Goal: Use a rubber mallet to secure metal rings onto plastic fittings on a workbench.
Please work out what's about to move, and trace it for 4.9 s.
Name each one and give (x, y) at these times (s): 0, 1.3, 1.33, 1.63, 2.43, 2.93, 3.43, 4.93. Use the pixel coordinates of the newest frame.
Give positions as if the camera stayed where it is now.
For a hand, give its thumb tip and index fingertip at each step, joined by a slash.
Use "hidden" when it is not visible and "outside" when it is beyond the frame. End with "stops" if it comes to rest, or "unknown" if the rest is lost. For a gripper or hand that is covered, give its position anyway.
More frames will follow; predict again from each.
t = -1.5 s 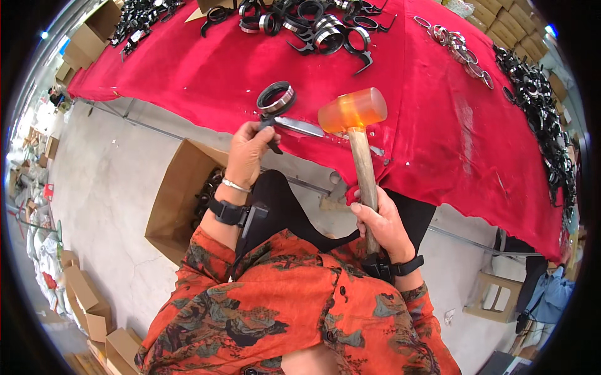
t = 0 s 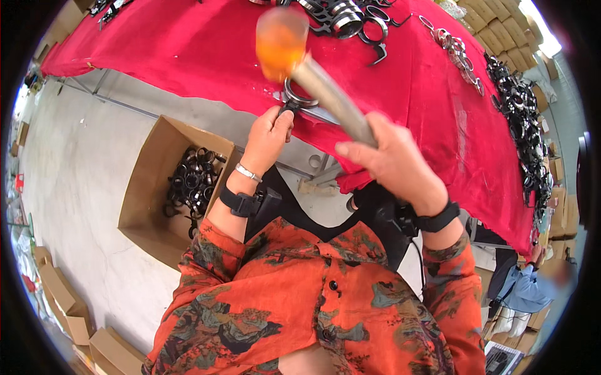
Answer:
orange rubber mallet with wooden handle: (308, 77) (401, 86) (401, 92) (404, 99) (328, 49) (334, 52) (349, 64) (312, 69)
right hand: (344, 143)/(369, 137) (383, 156)/(386, 162) (383, 160)/(386, 163) (382, 167)/(387, 169) (338, 125)/(369, 115) (341, 113)/(366, 115) (350, 118)/(369, 127) (336, 122)/(359, 115)

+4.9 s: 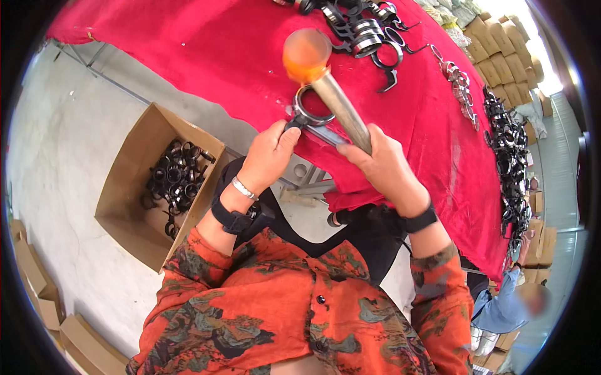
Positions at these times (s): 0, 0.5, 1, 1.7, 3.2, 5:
orange rubber mallet with wooden handle: (325, 88) (329, 82) (403, 91) (396, 125) (392, 159) (419, 136)
black plastic fitting with metal ring: (315, 105) (313, 104) (309, 104) (304, 101) (320, 122) hidden
black plastic fitting with metal ring: (387, 55) (387, 55) (387, 55) (387, 55) (387, 55) (328, 115)
left hand: (295, 130)/(287, 143) (293, 129)/(283, 142) (287, 128)/(283, 143) (288, 126)/(283, 141) (299, 151)/(289, 139) (290, 136)/(288, 147)
right hand: (341, 146)/(364, 141) (352, 149)/(377, 147) (391, 154)/(391, 158) (382, 192)/(379, 190) (382, 201)/(378, 208) (401, 210)/(396, 203)

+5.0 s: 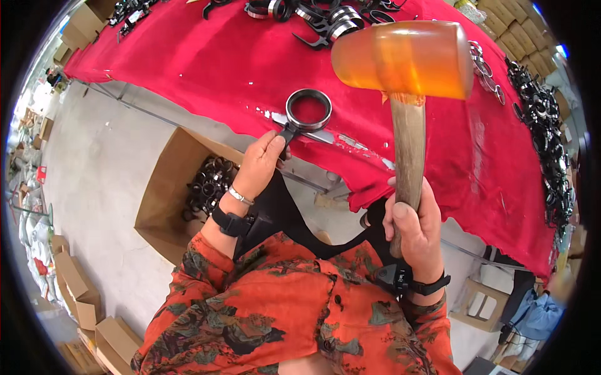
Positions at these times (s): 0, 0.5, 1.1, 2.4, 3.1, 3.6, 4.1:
orange rubber mallet with wooden handle: (407, 112) (328, 123) (364, 68) (349, 106) (334, 56) (353, 51) (371, 109)
black plastic fitting with metal ring: (308, 110) (314, 110) (304, 107) (301, 106) stops
right hand: (394, 202)/(393, 195) (351, 190)/(374, 186) (379, 125)/(392, 143) (346, 186)/(369, 182) (354, 117)/(378, 129) (365, 124)/(388, 132) (380, 153)/(382, 168)

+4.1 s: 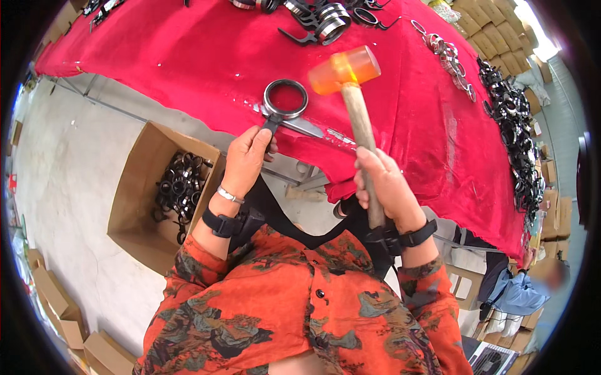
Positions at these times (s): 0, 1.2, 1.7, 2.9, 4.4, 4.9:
orange rubber mallet with wooden handle: (355, 105) (369, 141) (370, 147) (379, 131) (330, 65) (351, 94)
black plastic fitting with metal ring: (285, 98) (162, 142) hidden hidden hidden hidden
black plastic fitting with metal ring: (333, 29) (333, 29) (328, 31) (300, 106) (292, 103) (294, 103)
left hand: (266, 130)/(273, 142) (165, 171)/(161, 167) (292, 50)/(283, 38) (276, 131)/(273, 143) (280, 136)/(271, 146) (280, 135)/(276, 145)
right hand: (365, 147)/(365, 161) (368, 199)/(367, 202) (388, 204)/(363, 204) (377, 204)/(376, 193) (344, 139)/(358, 144) (363, 147)/(364, 161)

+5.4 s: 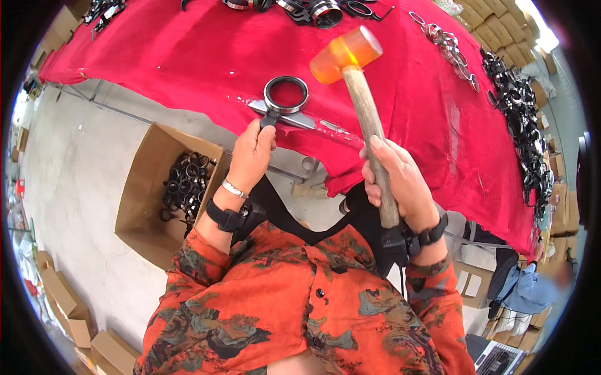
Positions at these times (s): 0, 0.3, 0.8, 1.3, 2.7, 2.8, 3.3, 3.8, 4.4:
orange rubber mallet with wooden handle: (359, 94) (351, 126) (330, 105) (274, 53) (351, 74) (363, 59) (377, 72) (350, 125) (283, 96)
black plastic fitting with metal ring: (285, 95) (289, 93) (281, 93) (285, 93) (289, 96) (286, 96) (282, 92) (285, 90) (272, 105)
right hand: (378, 139)/(370, 158) (356, 182)/(352, 191) (348, 180)/(363, 178) (310, 141)/(336, 137) (361, 114)/(364, 131) (375, 108)/(374, 125) (374, 142)/(372, 151) (347, 184)/(349, 187) (324, 165)/(341, 154)

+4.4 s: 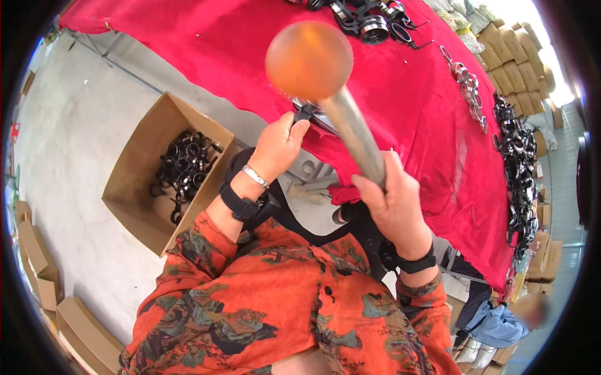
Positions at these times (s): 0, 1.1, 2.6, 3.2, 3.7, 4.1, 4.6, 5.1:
orange rubber mallet with wooden handle: (333, 101) (407, 69) (360, 163) (361, 161) (375, 154) (383, 152) (411, 134) (410, 99)
black plastic fitting with metal ring: (308, 105) (320, 94) hidden hidden hidden hidden hidden hidden
black plastic fitting with metal ring: (374, 32) (374, 32) (374, 32) (383, 39) (341, 63) (341, 83) (324, 96) (322, 95)
black plastic fitting with metal ring: hidden hidden (377, 25) (391, 48) (384, 43) (384, 43) (384, 43) hidden
black plastic fitting with metal ring: hidden hidden hidden (358, 16) (341, 27) stops
left hand: (305, 123)/(293, 132) (304, 123)/(292, 133) (361, 44)/(361, 18) (367, 43)/(361, 27) (338, 64)/(314, 74) (324, 101)/(315, 87) (301, 121)/(302, 124) (300, 119)/(301, 132)
right hand: (358, 175)/(373, 168) (409, 125)/(408, 140) (355, 211)/(354, 201) (355, 209)/(352, 201) (362, 202)/(356, 200) (367, 201)/(365, 202) (394, 203)/(386, 198) (394, 186)/(391, 179)

